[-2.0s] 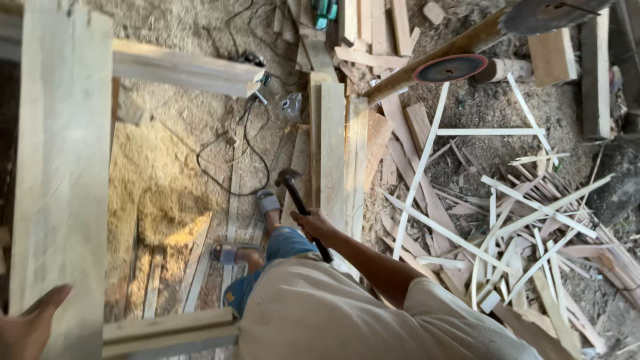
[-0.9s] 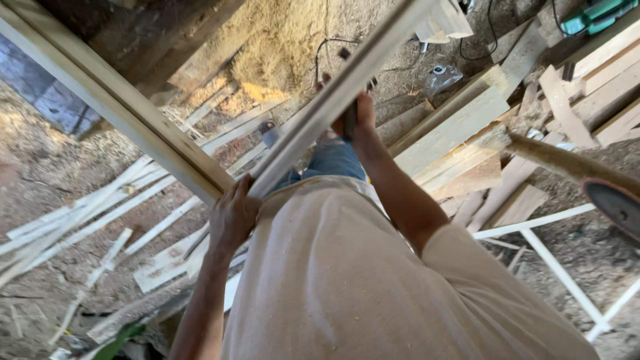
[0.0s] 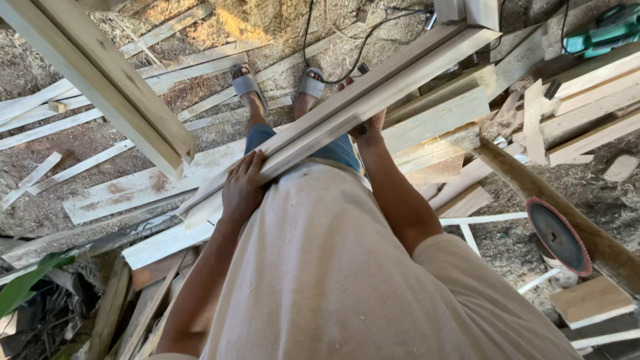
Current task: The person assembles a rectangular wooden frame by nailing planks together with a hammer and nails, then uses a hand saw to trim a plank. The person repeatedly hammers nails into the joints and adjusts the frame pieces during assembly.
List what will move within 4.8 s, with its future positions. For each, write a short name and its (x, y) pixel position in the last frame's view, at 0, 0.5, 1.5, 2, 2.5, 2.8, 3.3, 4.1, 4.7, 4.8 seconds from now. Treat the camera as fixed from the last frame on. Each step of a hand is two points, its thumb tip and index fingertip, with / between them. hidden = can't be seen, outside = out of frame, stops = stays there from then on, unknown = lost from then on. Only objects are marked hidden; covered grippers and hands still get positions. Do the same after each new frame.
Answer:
black claw hammer: (361, 112) (336, 112) (323, 107) (321, 109) (320, 104) (321, 122) (383, 126) (333, 143) (280, 174) (276, 183)
short mitered wooden plank: (338, 118) (342, 110) (329, 102) (331, 104) (328, 102) (329, 98) (309, 121) stops
long rebated wooden frame rail: (90, 75) (90, 75) (38, 78) (81, 145) (52, 104) (70, 116) (44, 78) (91, 141) (87, 129) (86, 133)
left hand: (273, 180)/(259, 150) (269, 178)/(253, 151) (141, 146)/(138, 161) (132, 156)/(126, 169) (136, 149)/(133, 162) (148, 155)/(152, 167) (149, 155)/(149, 161) (144, 161)/(158, 171) (162, 176)/(171, 171) (157, 188)/(168, 175)
right hand: (384, 74)/(360, 63) (344, 98)/(314, 88) (319, 89)/(309, 78) (329, 92)/(308, 87) (333, 87)/(314, 92) (325, 80)/(308, 93) (392, 100)/(374, 105) (338, 106)/(327, 121) (290, 151)/(273, 159) (288, 170)/(268, 175)

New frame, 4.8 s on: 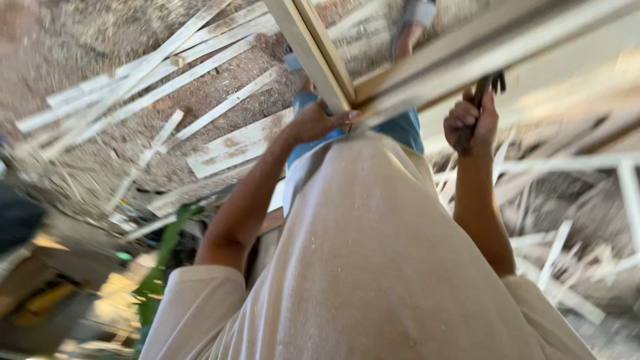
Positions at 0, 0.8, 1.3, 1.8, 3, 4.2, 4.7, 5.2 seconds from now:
black claw hammer: (477, 105) (398, 176) (355, 157) (368, 175) (360, 197) (349, 259) (352, 275) (349, 266)
long rebated wooden frame rail: (308, 45) outside outside outside outside (342, 28) (329, 18) (323, 2)
left hand: (354, 117)/(347, 105) (308, 56)/(324, 30) (322, 82)/(335, 43) (318, 83)/(342, 43) (339, 120)/(375, 119) (342, 122)/(371, 122) (343, 117)/(373, 119) (340, 117)/(368, 117)
right hand: (495, 86)/(472, 93) (413, 168)/(397, 165) (371, 158)/(356, 159) (374, 160)/(360, 161) (373, 190)/(358, 187) (379, 241)/(367, 237) (379, 271)/(369, 262) unknown

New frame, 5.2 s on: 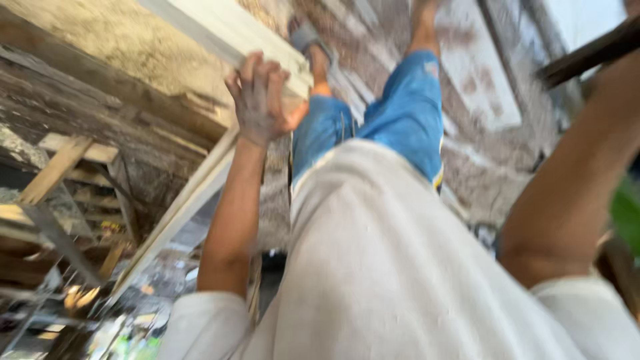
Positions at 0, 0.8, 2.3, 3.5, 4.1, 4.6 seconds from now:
black claw hammer: (601, 46) (563, 48) (370, 88) (384, 51) (419, 56) (410, 76)
long rebated wooden frame rail: (175, 215) (155, 231) (149, 221) (144, 239) (147, 250) (148, 252)
left hand: (304, 99)/(286, 76) (299, 99)/(283, 78) (248, 163)/(230, 143) (254, 145)/(247, 132) (254, 134)/(246, 124) (257, 135)/(243, 119)

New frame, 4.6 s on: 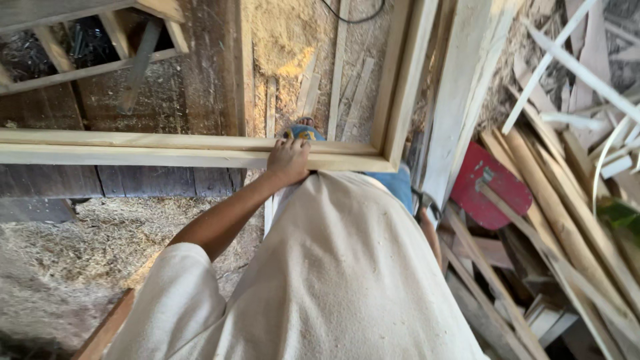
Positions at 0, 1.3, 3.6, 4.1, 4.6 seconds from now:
black claw hammer: (425, 215) (403, 136) outside outside outside
long rebated wooden frame rail: (120, 148) (125, 160) (249, 154) stops
left hand: (307, 163)/(307, 146) (184, 151)/(170, 146) outside outside unknown
right hand: (421, 188)/(413, 202) (385, 117)/(369, 118) outside outside outside

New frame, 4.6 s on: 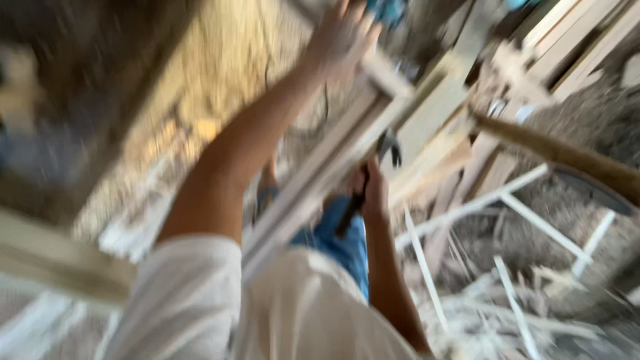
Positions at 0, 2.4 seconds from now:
black claw hammer: (366, 182) (414, 192)
right hand: (381, 158)/(372, 175) (421, 192)/(404, 185)

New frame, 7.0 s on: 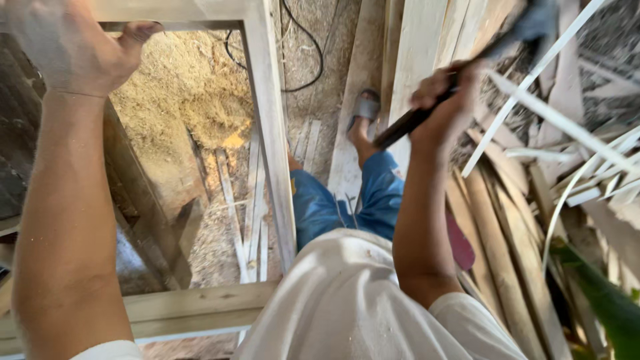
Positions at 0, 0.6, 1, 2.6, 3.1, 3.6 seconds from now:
black claw hammer: (460, 80) (308, 86) (354, 100) (389, 162) (384, 154) (379, 164)
right hand: (462, 61)/(434, 69) (315, 75)/(314, 97) (338, 88)/(348, 113) (369, 143)/(379, 162) (361, 135)/(371, 152) (359, 142)/(366, 160)

